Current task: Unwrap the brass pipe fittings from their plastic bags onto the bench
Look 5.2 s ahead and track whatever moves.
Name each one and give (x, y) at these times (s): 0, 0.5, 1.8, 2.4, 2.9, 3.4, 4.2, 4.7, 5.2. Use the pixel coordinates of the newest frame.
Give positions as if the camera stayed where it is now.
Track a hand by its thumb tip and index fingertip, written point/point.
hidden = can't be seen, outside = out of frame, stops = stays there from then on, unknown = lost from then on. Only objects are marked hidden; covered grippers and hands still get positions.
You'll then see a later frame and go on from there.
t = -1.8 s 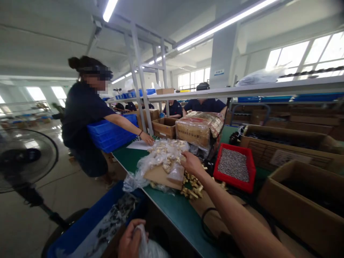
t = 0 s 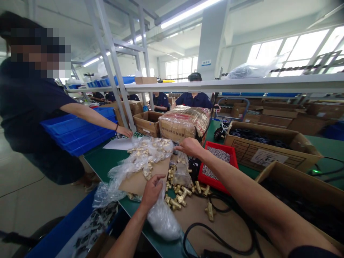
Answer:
wad of crumpled whitish plastic bags: (163, 220) (169, 224) (164, 204) (170, 205) (166, 189) (173, 217) (164, 233) (162, 232) (161, 228)
loose bunch of clear plastic bags: (182, 168) (178, 161) (171, 160) (183, 166) (184, 176) (186, 173) (184, 155) (190, 162) (194, 165)
left hand: (162, 182)/(165, 176) (160, 189)/(163, 187) (164, 169)/(155, 160) (163, 167)/(163, 167) (149, 149)/(154, 166) (163, 175)/(165, 179) (159, 188)/(160, 191) (157, 192)/(158, 197) (156, 192)/(158, 196)
right hand: (172, 149)/(182, 151) (175, 136)/(179, 142) (158, 150)/(162, 153) (169, 151)/(176, 154) (171, 151)/(169, 164) (169, 152)/(177, 160) (180, 130)/(185, 136) (160, 160)/(160, 155) (169, 148)/(169, 149)

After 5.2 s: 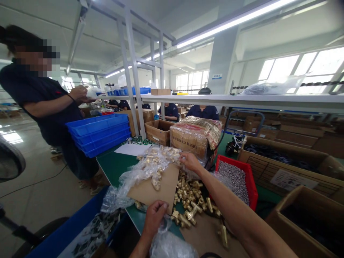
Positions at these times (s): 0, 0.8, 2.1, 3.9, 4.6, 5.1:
wad of crumpled whitish plastic bags: (171, 246) (171, 207) (188, 223) (191, 202) (180, 193) (180, 205)
loose bunch of clear plastic bags: (207, 179) (190, 172) (201, 171) (211, 183) (200, 182) (196, 184)
left hand: (167, 204)/(168, 209) (172, 190)/(168, 183) (190, 178)/(184, 173) (187, 162)/(187, 165) (186, 170)/(185, 164) (184, 173)/(182, 165)
right hand: (181, 159)/(180, 159) (181, 162)/(181, 162) (194, 152)/(202, 154) (199, 167)/(195, 165) (186, 164)/(182, 166) (188, 163)/(187, 164)

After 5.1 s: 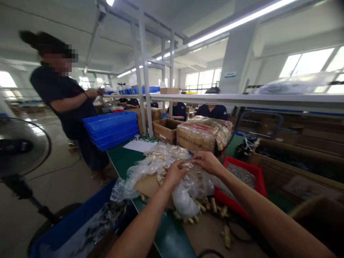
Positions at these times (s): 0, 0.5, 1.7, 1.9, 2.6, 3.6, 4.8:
wad of crumpled whitish plastic bags: (185, 201) (155, 199) hidden hidden (170, 212) (159, 201) hidden
loose bunch of clear plastic bags: (202, 183) (207, 175) (210, 193) (209, 197) (207, 174) (213, 166) (205, 210)
left hand: (190, 171)/(188, 163) (164, 168)/(162, 169) unknown
right hand: (194, 161)/(193, 162) (202, 152)/(202, 154) (189, 171)/(186, 159) (180, 169)/(178, 153) (203, 154)/(199, 149) (205, 142)/(209, 145) (181, 167)/(184, 172)

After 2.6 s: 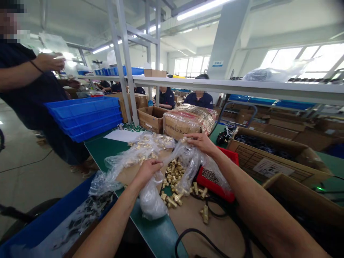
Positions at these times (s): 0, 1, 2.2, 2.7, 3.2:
wad of crumpled whitish plastic bags: (152, 201) (142, 191) hidden (179, 198) (155, 185)
loose bunch of clear plastic bags: (191, 161) (197, 153) (186, 198) (191, 175) (188, 163)
left hand: (165, 164)/(164, 164) (148, 162)/(144, 158) unknown
right hand: (188, 141)/(184, 136) (191, 129)/(194, 133) (164, 156)/(167, 161) (175, 146)/(179, 152) (180, 140)/(184, 145)

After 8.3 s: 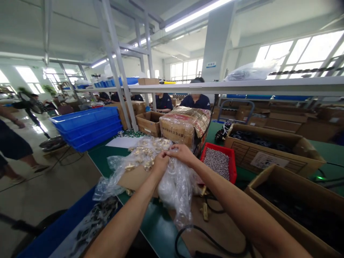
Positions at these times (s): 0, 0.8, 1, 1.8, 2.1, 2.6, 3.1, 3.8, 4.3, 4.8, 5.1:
wad of crumpled whitish plastic bags: (168, 191) (149, 172) (127, 180) (147, 182) (159, 175) (169, 183) (159, 179) (167, 170) (175, 176) (122, 194) (118, 197)
loose bunch of clear plastic bags: (184, 185) (191, 138) (197, 147) (207, 170) (202, 172) (200, 174) (197, 170) (200, 170) (194, 169) (191, 160) (188, 154)
left hand: (171, 156)/(173, 155) (154, 147)/(153, 148) (146, 155)/(144, 156) (149, 153)/(151, 151) (167, 142)/(166, 144) (179, 152)/(175, 153) (172, 150)/(170, 150) (173, 140)/(171, 146) (174, 141)/(172, 148) (134, 165)/(132, 164) (133, 171)/(132, 164)
right hand: (169, 153)/(170, 151) (191, 117)/(192, 117) (199, 127)/(197, 125) (183, 148)/(182, 143) (174, 154)/(173, 138) (180, 150)/(177, 147) (182, 144)/(181, 145) (183, 147)/(182, 137) (179, 142)/(181, 143) unknown

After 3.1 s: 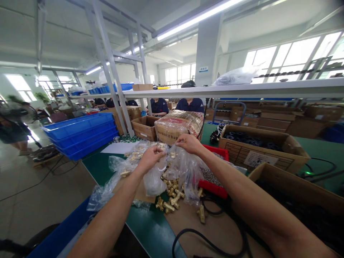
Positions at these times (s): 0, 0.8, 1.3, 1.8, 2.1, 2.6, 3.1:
wad of crumpled whitish plastic bags: (154, 182) (162, 173) (170, 179) (117, 200) (113, 203) (144, 173) (144, 193)
loose bunch of clear plastic bags: (191, 171) (193, 171) (188, 170) (183, 161) (181, 155) (190, 172) (191, 172)
left hand: (166, 153)/(164, 153) (166, 143)/(164, 149) (167, 144)/(166, 150) (128, 169)/(126, 169) (128, 176)/(127, 169) (139, 158)/(138, 158) (147, 171)/(144, 165)
right hand: (175, 146)/(175, 147) (176, 149)/(175, 140) (173, 144)/(174, 145) unknown

